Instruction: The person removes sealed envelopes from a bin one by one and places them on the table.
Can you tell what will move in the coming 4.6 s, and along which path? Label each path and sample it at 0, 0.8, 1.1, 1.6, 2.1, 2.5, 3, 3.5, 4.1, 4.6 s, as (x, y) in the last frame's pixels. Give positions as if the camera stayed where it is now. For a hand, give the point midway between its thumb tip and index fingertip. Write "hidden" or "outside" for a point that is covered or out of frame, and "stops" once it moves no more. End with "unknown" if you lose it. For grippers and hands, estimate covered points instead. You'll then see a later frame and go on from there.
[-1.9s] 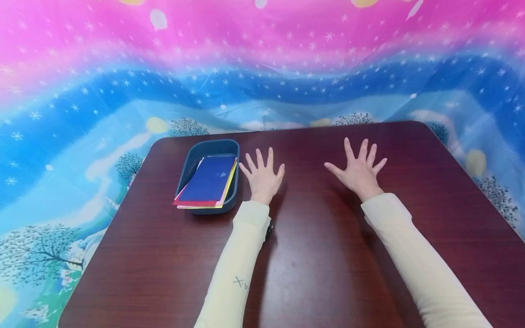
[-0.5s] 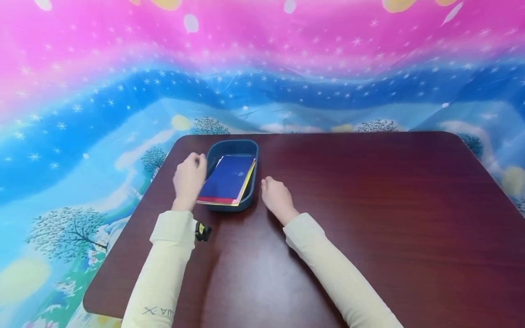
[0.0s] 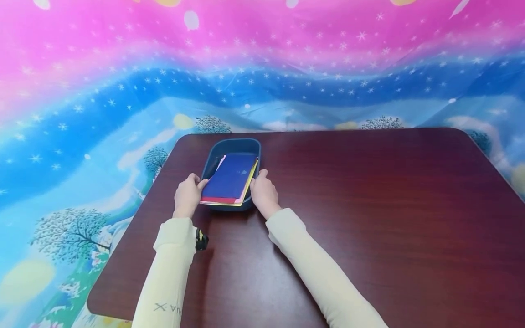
dark blue plastic bin: (231, 174) (256, 178) (276, 181) (311, 187) (318, 189) stops
blue envelope: (230, 176) (254, 180) (275, 184) (309, 191) (315, 191) (315, 191) (314, 190) (320, 191) (370, 135) (362, 158)
left hand: (205, 183) (231, 191) (251, 195) (283, 196) (289, 181) (290, 179) (288, 177) (287, 180) stops
right hand: (260, 176) (290, 175) (311, 180) (347, 190) (355, 193) (355, 191) (337, 224) (347, 212) (401, 169) (388, 176)

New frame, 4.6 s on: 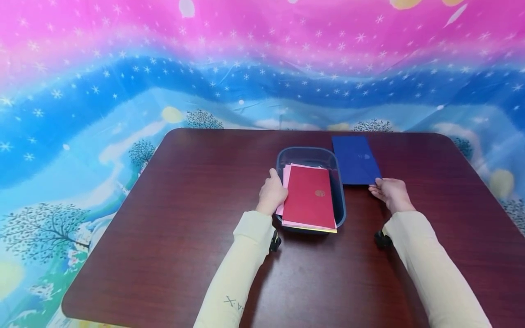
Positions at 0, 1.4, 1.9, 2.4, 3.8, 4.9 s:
red envelope: (309, 195) (309, 195) (309, 195) (308, 193) (322, 185) (397, 164)
right hand: (380, 178) (381, 173) (342, 195) (330, 218) (340, 205) (416, 183)

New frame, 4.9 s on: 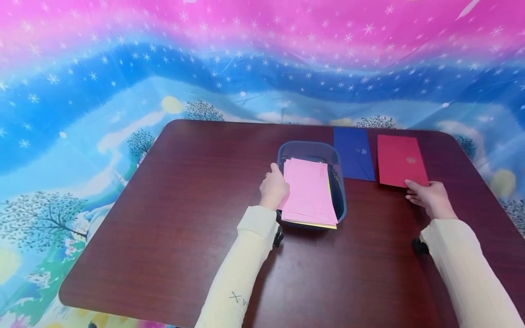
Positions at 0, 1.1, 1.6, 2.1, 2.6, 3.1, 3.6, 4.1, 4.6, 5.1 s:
pink envelope: (311, 191) (311, 191) (311, 191) (311, 191) (311, 191) (311, 190) (316, 184) (312, 185) (323, 185) (355, 193)
right hand: (418, 181) (417, 179) (416, 178) (420, 164) (339, 184) (333, 208) (338, 201) (337, 197) (345, 201) (378, 214)

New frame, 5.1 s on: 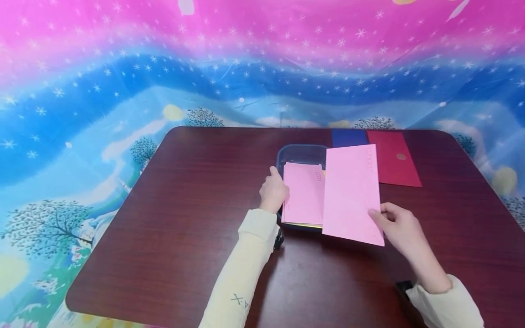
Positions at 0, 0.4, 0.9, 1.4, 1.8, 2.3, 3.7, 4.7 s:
pink envelope: (353, 193) (378, 203) (372, 224) (367, 226) stops
right hand: (375, 214) (402, 224) (398, 243) (391, 232) (388, 230) (388, 230) (367, 208) (334, 207)

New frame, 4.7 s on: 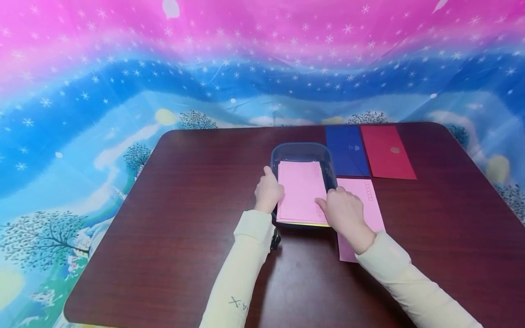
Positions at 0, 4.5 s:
pink envelope: (302, 191) (409, 223)
right hand: (328, 205) (440, 233)

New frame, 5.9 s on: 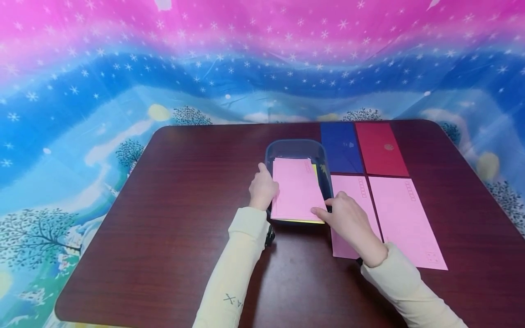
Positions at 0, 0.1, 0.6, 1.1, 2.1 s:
pink envelope: (298, 189) (298, 189) (301, 179) (313, 170) (414, 159)
right hand: (322, 211) (322, 210) (328, 201) (344, 195) (453, 196)

